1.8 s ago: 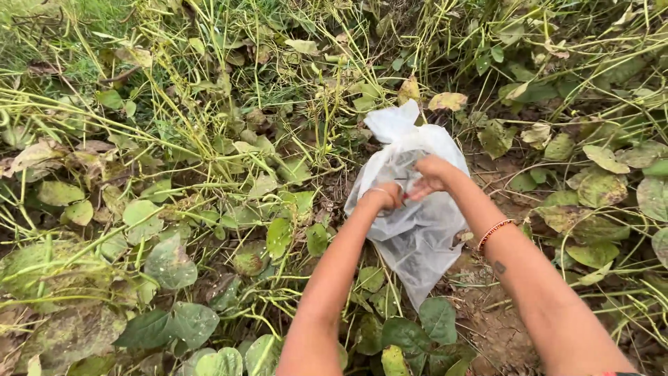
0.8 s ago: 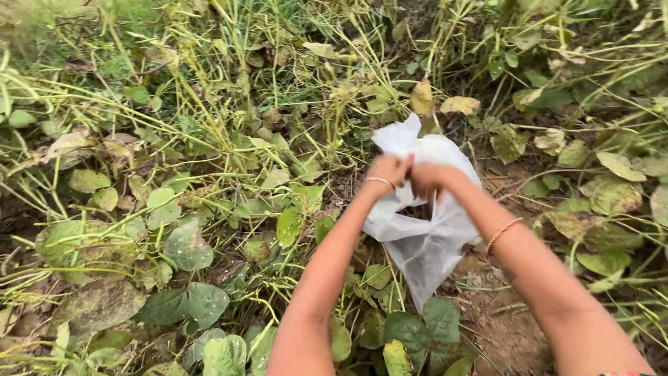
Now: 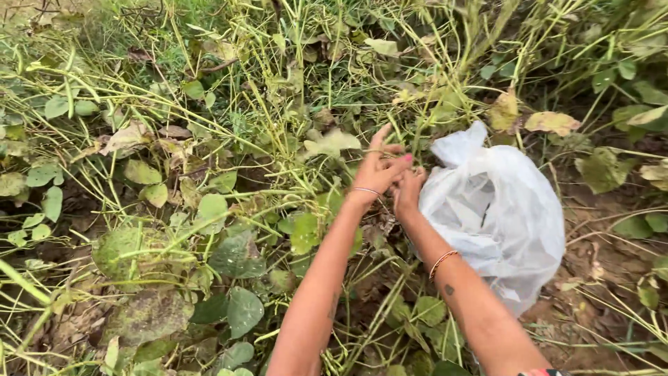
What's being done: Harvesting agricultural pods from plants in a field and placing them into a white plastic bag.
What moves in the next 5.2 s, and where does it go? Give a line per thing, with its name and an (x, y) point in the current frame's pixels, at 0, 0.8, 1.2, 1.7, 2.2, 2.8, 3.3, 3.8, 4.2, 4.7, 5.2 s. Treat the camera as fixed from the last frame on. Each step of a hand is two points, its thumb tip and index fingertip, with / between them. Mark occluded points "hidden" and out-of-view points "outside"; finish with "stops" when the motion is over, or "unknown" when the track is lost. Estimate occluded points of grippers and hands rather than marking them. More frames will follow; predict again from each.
white plastic bag: (499, 217) (499, 217) (499, 217) (488, 238) (481, 235) (371, 284) stops
small bunch of dark pods: hidden hidden hidden hidden hidden hidden hidden hidden hidden (263, 141) (280, 144)
left hand: (409, 161)/(388, 129) (446, 158)/(443, 150) (411, 131)/(385, 121) (435, 198)/(414, 200) (463, 263)/(456, 245) (169, 144)/(181, 154) (208, 143)/(221, 151) (274, 145)/(273, 136) (283, 153)/(280, 138) (275, 143)/(266, 135) (290, 157)/(286, 131)
right hand: (404, 164)/(423, 159) (433, 153)/(418, 154) (388, 167)/(384, 177) (453, 149)/(446, 156) (468, 188)/(461, 182) (273, 204)/(254, 201) (286, 258)/(271, 251) (285, 145)/(263, 127) (285, 153)/(279, 126) (286, 155)/(272, 144) (287, 155)/(287, 152)

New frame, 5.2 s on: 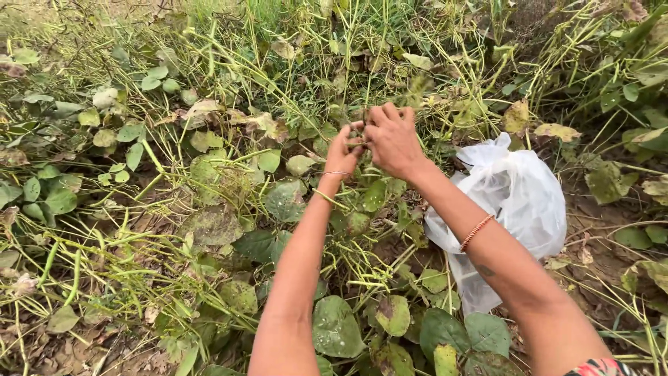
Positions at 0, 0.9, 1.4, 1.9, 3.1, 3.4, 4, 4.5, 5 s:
small bunch of dark pods: (361, 134) (358, 123) (393, 86) (360, 128) (420, 84) (439, 70) (481, 181) (490, 208) (490, 226)
left hand: (363, 150)/(364, 124) (359, 144)/(351, 123) (355, 142)/(352, 121) (360, 139)/(361, 135) (389, 118)/(384, 103) (395, 126)/(395, 113) (364, 116)/(359, 112) (383, 116)/(369, 100) (338, 137)/(345, 123)
right hand: (371, 141)/(373, 137) (355, 132)/(362, 124) (382, 77)/(374, 87) (353, 127)/(364, 124) (397, 83)/(401, 73) (426, 63)/(427, 69) (473, 184)/(469, 177) (463, 188)/(469, 198) (345, 200)/(332, 168)

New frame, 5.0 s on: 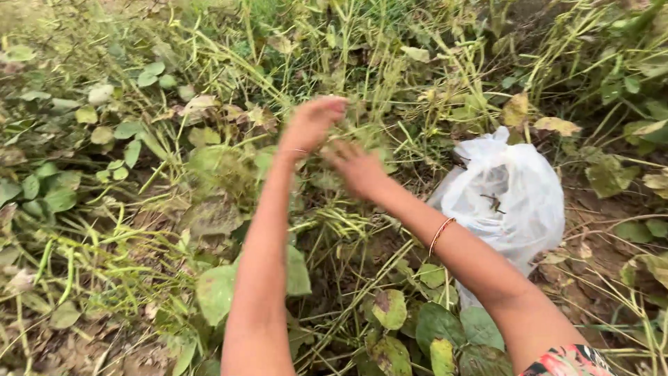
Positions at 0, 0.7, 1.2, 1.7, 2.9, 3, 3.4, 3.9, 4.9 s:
left hand: (332, 118)/(339, 103) (202, 141)/(212, 150) (246, 151)/(231, 152) (230, 139)/(237, 140) (257, 162)/(259, 176) (252, 163)/(255, 177) (262, 174)/(266, 173) (260, 155)/(264, 155) (272, 176)/(270, 174)
right hand: (342, 182)/(328, 150) (316, 178)/(302, 159) (299, 206)/(281, 175) (297, 202)/(277, 175) (285, 197)/(277, 187) (286, 194)/(279, 185) (290, 161)/(287, 158) (297, 173)/(293, 163) (281, 164)/(281, 163)

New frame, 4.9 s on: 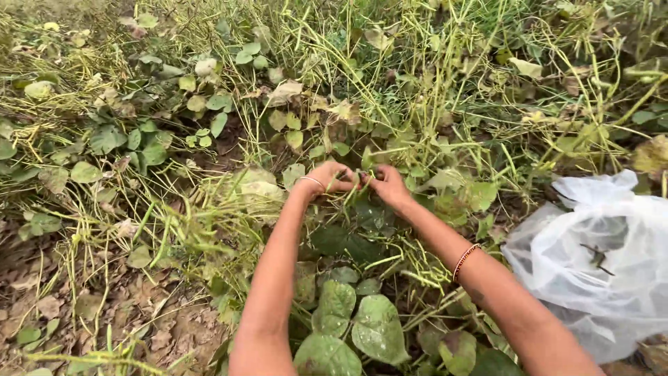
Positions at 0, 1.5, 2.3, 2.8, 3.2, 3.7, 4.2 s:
white plastic bag: (595, 261) (595, 261) (595, 261) (595, 261) (595, 261) (576, 280) (566, 267)
small bunch of dark pods: hidden hidden hidden (557, 111) (597, 205) (561, 248) (570, 240)
left hand: (354, 187)/(352, 184) (315, 155)/(313, 161) (264, 178)/(264, 179) (545, 107)/(539, 102) (627, 177)/(629, 183) (570, 209)/(567, 214) (570, 283)/(563, 260)
right hand: (364, 176)/(363, 174) (428, 125)/(421, 127) (407, 194)/(398, 197) (593, 102)/(568, 101) outside (596, 240)/(588, 239) (638, 233)/(667, 207)

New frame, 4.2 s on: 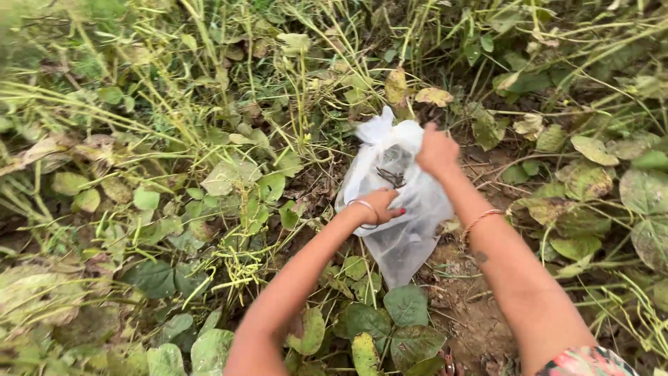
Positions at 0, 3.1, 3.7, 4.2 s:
white plastic bag: (397, 198) outside (301, 59) (246, 14)
left hand: (401, 210)/(395, 194) (224, 82)/(219, 79) (188, 71)/(191, 68) (203, 47)/(205, 41)
right hand: (425, 152)/(432, 126) outside (336, 21)/(341, 8) (232, 50)/(220, 39)

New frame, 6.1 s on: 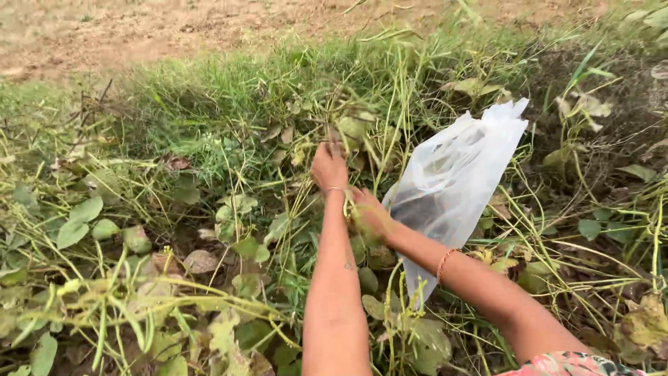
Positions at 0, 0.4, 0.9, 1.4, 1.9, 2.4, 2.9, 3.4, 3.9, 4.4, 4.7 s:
white plastic bag: (451, 188) (451, 188) (451, 188) (451, 188) (451, 188) (451, 188) (451, 188) (451, 188) (451, 188) (438, 215) (447, 213)
small bunch of dark pods: hidden hidden hidden hidden hidden hidden (383, 152) (377, 141) (445, 104) (442, 199) hidden
left hand: (330, 139)/(333, 145) (274, 130)/(287, 135) (372, 164)/(372, 168) (364, 157)/(363, 158) (362, 157)/(358, 156) (364, 158)/(365, 150) (367, 159)/(368, 152) (365, 158)/(368, 153) stops
right hand: (349, 215)/(342, 201) (380, 186)/(401, 147) (346, 200)/(343, 187) (410, 163)/(399, 149) (387, 132)/(385, 142) (393, 142)/(395, 144) (387, 151)/(396, 154) (370, 144)/(380, 134) (448, 80)/(444, 82) (441, 200)/(446, 199) (447, 197)/(449, 185)

